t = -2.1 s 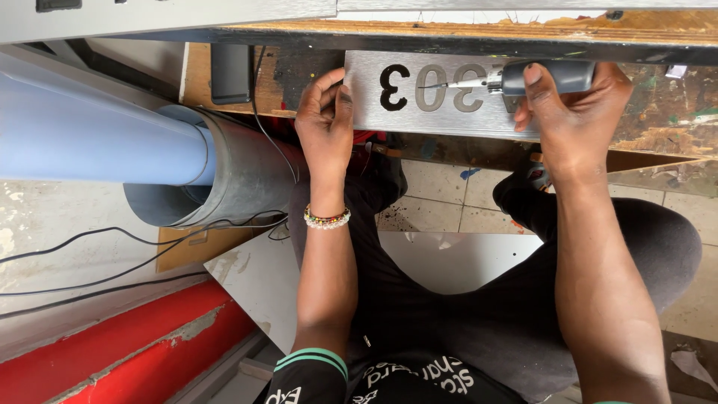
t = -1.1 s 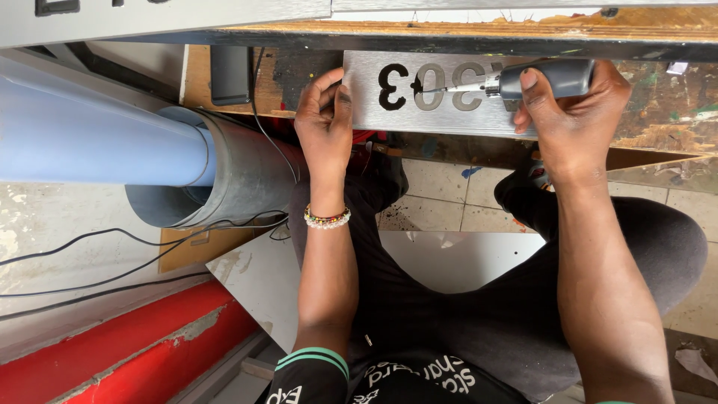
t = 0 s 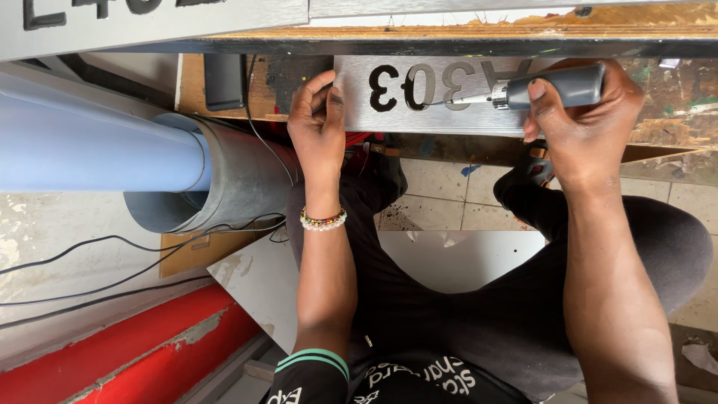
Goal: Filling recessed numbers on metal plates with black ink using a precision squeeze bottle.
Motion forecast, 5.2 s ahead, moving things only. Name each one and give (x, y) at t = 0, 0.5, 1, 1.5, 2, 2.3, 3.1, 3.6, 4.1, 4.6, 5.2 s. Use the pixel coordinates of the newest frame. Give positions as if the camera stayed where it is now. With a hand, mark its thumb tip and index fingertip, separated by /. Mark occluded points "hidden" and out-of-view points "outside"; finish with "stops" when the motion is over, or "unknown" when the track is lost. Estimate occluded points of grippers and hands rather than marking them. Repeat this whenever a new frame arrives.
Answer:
squeeze bottle of black ink with needle tip: (547, 89) (552, 75) (546, 72) (537, 69) (547, 78) (551, 89) (550, 80) (540, 101) (517, 85) (516, 76) (584, 79)
right hand: (525, 77)/(545, 93) (531, 57)/(537, 95) (527, 54)/(563, 116) (518, 52)/(519, 105) (533, 60)/(552, 92) (530, 75)/(550, 86) (530, 67)/(552, 99) (521, 88)/(542, 88) (501, 81)/(521, 94) (498, 66)/(514, 106) (578, 60)/(602, 101)

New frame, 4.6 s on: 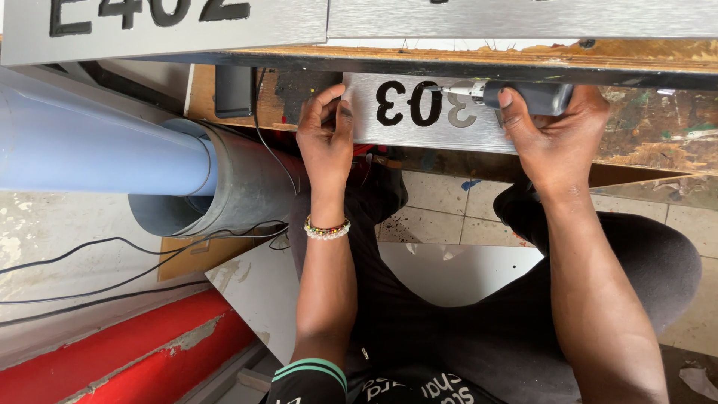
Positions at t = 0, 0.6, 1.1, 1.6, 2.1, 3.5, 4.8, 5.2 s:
squeeze bottle of black ink with needle tip: (521, 97) (586, 102) (589, 104) (593, 106) (584, 108) (616, 114) (597, 98) (603, 102)
right hand: (503, 86)/(518, 125) (581, 83)/(603, 123) (576, 84)/(606, 118) (579, 87)/(608, 122) (568, 90)/(586, 118) (599, 94)/(623, 121) (594, 81)/(638, 114) (595, 79)/(631, 116)

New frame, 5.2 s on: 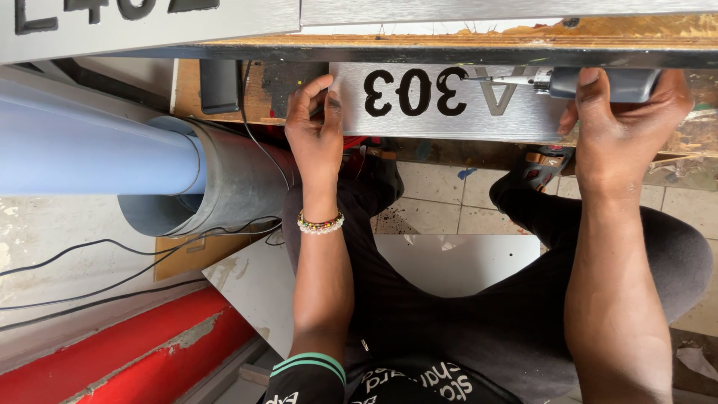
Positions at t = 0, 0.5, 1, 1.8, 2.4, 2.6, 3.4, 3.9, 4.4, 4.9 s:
squeeze bottle of black ink with needle tip: (595, 84) (619, 83) (640, 90) (667, 90) (668, 89) (664, 97) (649, 113) (637, 95) (628, 88) (643, 106)
right hand: (586, 61)/(623, 98) (618, 72)/(651, 94) (640, 71)/(709, 45) (669, 72)/(663, 79) (675, 71)/(650, 95) (664, 83)/(648, 102) (641, 104)/(650, 107) (630, 78)/(660, 91) (618, 62)/(645, 96) (637, 90)/(660, 101)

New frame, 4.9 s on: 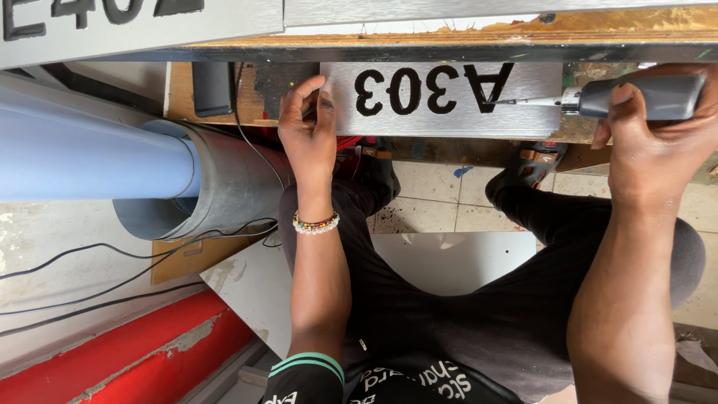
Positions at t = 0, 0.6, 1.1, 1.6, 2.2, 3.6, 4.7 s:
squeeze bottle of black ink with needle tip: (630, 98) (642, 94) (668, 80) (646, 84) (636, 93) hidden (615, 93)
left hand: (323, 96)/(322, 80) (323, 95)/(322, 80) (323, 96)/(322, 80) (322, 97)/(322, 81) (328, 128)/(317, 106) (331, 133)/(314, 109) (318, 147)/(307, 123)
right hand: (624, 82)/(647, 92) (640, 88)/(647, 87) (676, 68)/(661, 97) (626, 108)/(643, 77) (601, 102)/(641, 128) (570, 116)/(571, 103) (553, 138)/(558, 110)

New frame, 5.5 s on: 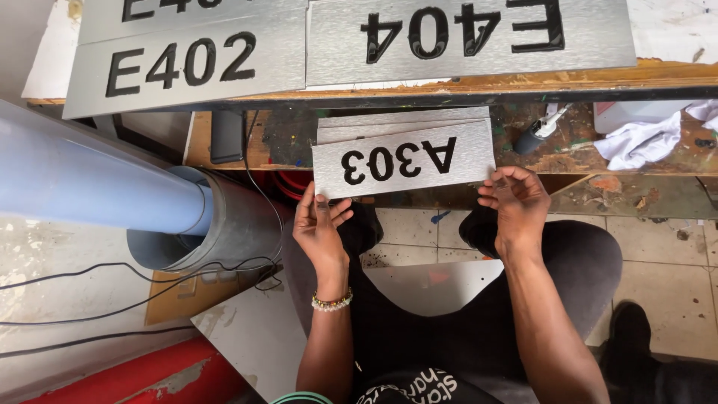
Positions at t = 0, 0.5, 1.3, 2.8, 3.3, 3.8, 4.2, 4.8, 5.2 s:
brushed metal plate A303: (404, 160) (418, 183) hidden hidden outside outside outside (681, 9) hidden
left hand: (318, 198)/(312, 183) (322, 215)/(320, 201) (591, 261)/(578, 172) (431, 220)/(431, 203) (432, 222)/(434, 204) (423, 223)/(427, 202) (415, 224)/(418, 206) stops
right hand: (496, 176)/(497, 172) (526, 201)/(508, 208) unknown

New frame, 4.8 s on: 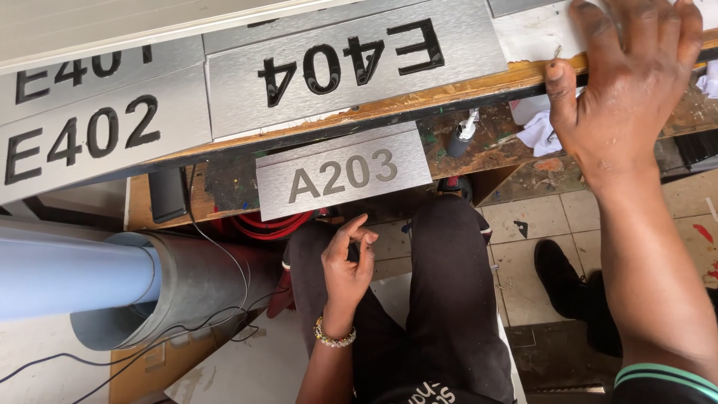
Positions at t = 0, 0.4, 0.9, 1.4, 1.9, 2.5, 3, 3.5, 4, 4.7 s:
squeeze bottle of black ink with needle tip: (460, 139) (460, 139) (460, 139) (443, 122) (457, 162) (399, 150) (345, 140) (349, 143) (345, 144) (337, 147)
left hand: (365, 238)/(365, 218) (363, 238)/(364, 220) (296, 185)/(262, 151) (317, 207)/(277, 157) (313, 208)/(275, 160) stops
right hand: (549, 69)/(573, 4) (542, 59)/outside (484, 124)/(518, 110) (432, 121)/(456, 122) (479, 173)/(481, 169) (414, 93)/(404, 116) (373, 129)/(385, 142) (368, 133)/(402, 157) (363, 134)/(401, 158) (350, 140)/(390, 157)

